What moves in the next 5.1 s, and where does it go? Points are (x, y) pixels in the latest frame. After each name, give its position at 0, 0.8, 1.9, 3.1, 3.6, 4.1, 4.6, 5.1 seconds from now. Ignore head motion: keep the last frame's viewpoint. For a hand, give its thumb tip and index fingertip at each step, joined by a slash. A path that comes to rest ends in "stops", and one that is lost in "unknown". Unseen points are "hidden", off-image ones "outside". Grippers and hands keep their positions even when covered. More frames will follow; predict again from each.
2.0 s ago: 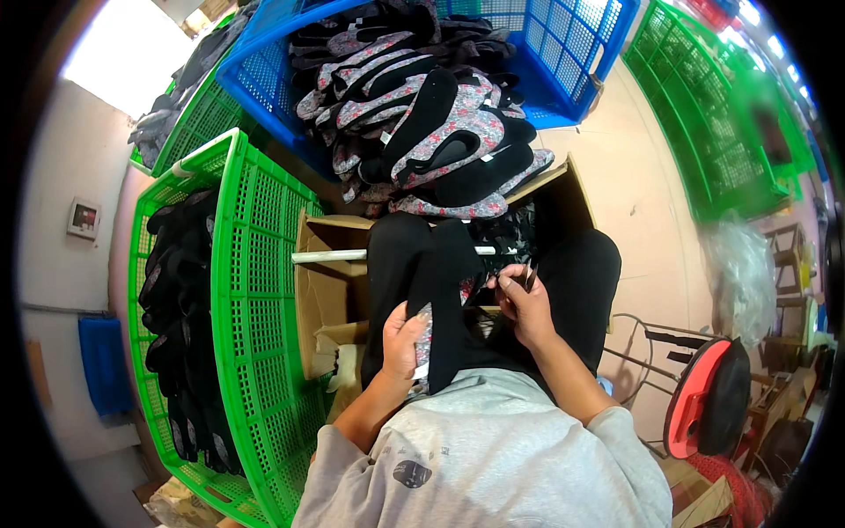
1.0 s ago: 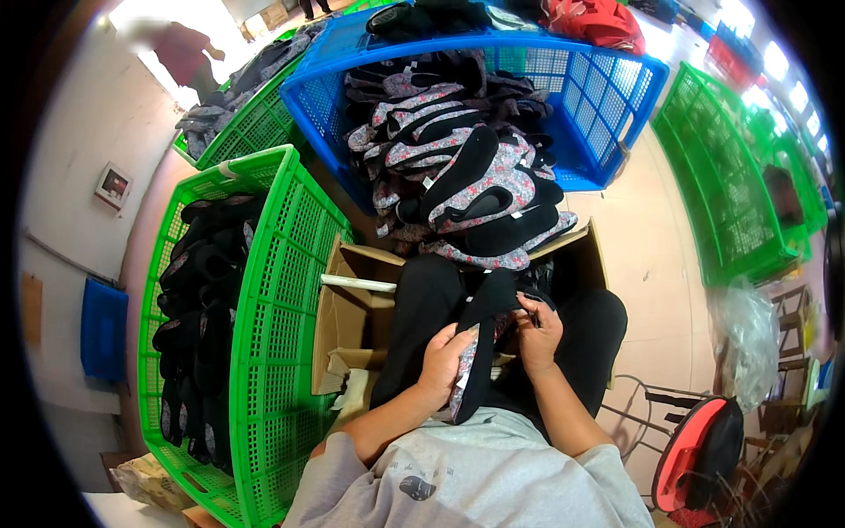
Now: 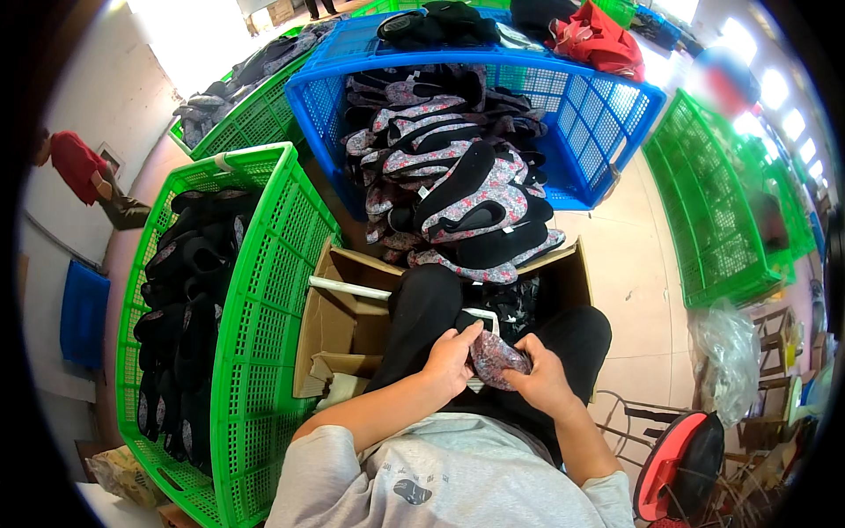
black and floral fabric shoe upper: (494, 356) (449, 370) (457, 317) (453, 330) (445, 338) (423, 340) (417, 340) (417, 332)
small dark thread snips: hidden hidden (495, 295) (494, 331) hidden hidden hidden (459, 329)
left hand: (477, 323)/(474, 331) (437, 342)/(428, 341) (438, 341)/(437, 337) (436, 351)/(419, 354) (416, 346)/(407, 341) (432, 340)/(417, 324) (413, 348)/(402, 336) (403, 332)/(400, 323)
right hand: (506, 374)/(515, 354) (448, 373)/(452, 362) (465, 300)/(474, 299) (467, 323)/(472, 318) (461, 344)/(460, 329) (435, 351)/(436, 329) (442, 336)/(435, 319) (446, 332)/(434, 319)

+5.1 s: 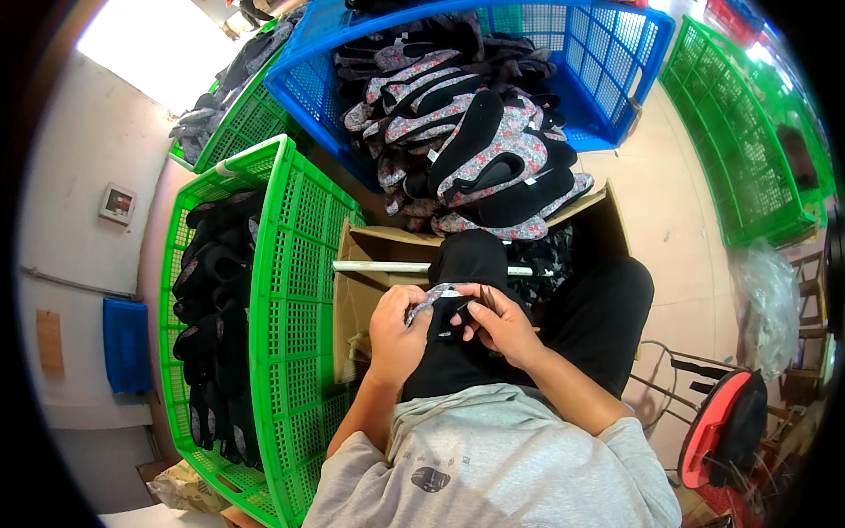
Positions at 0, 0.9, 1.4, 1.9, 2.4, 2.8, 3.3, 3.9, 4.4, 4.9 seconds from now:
black and floral fabric shoe upper: (442, 309) (444, 298) (441, 299) (447, 300) (455, 299) (451, 297) (452, 296) (451, 293) (478, 307) (444, 304)
small dark thread snips: (487, 300) (471, 294) (472, 291) (477, 291) (480, 286) (461, 298) (456, 295) (454, 290) (529, 284) (512, 292)
left hand: (428, 310)/(423, 302) (430, 270)/(427, 269) (421, 262)/(417, 262) (444, 276)/(439, 273) (446, 276)/(442, 277) (444, 267)/(438, 270) (448, 267)/(441, 270) (449, 267)/(443, 271) (456, 274)/(447, 275) (538, 303)/(547, 283)
right hand: (472, 305)/(459, 292) (460, 301)/(445, 294) (463, 299)/(448, 290) (467, 298)/(452, 289) (477, 291)/(460, 280) (465, 308)/(462, 295) (457, 301)/(459, 292) (456, 297)/(458, 289) (511, 300)/(525, 272) (494, 308)/(498, 289)

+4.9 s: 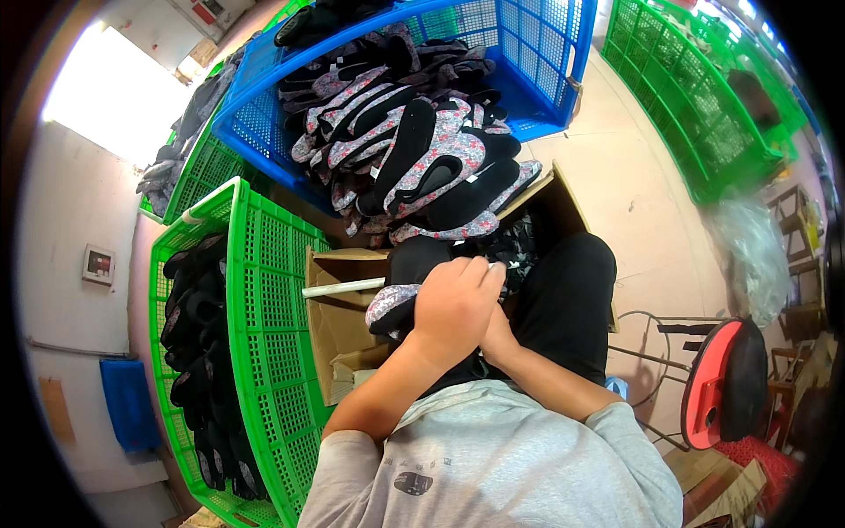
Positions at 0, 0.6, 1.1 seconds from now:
black and floral fabric shoe upper: (399, 310) (415, 309) (416, 299)
left hand: (485, 294)/(490, 273) (401, 329)/(395, 303) (423, 328)/(421, 299)
right hand: (452, 307)/(454, 288) (438, 311)/(440, 298) (448, 316)/(452, 304)

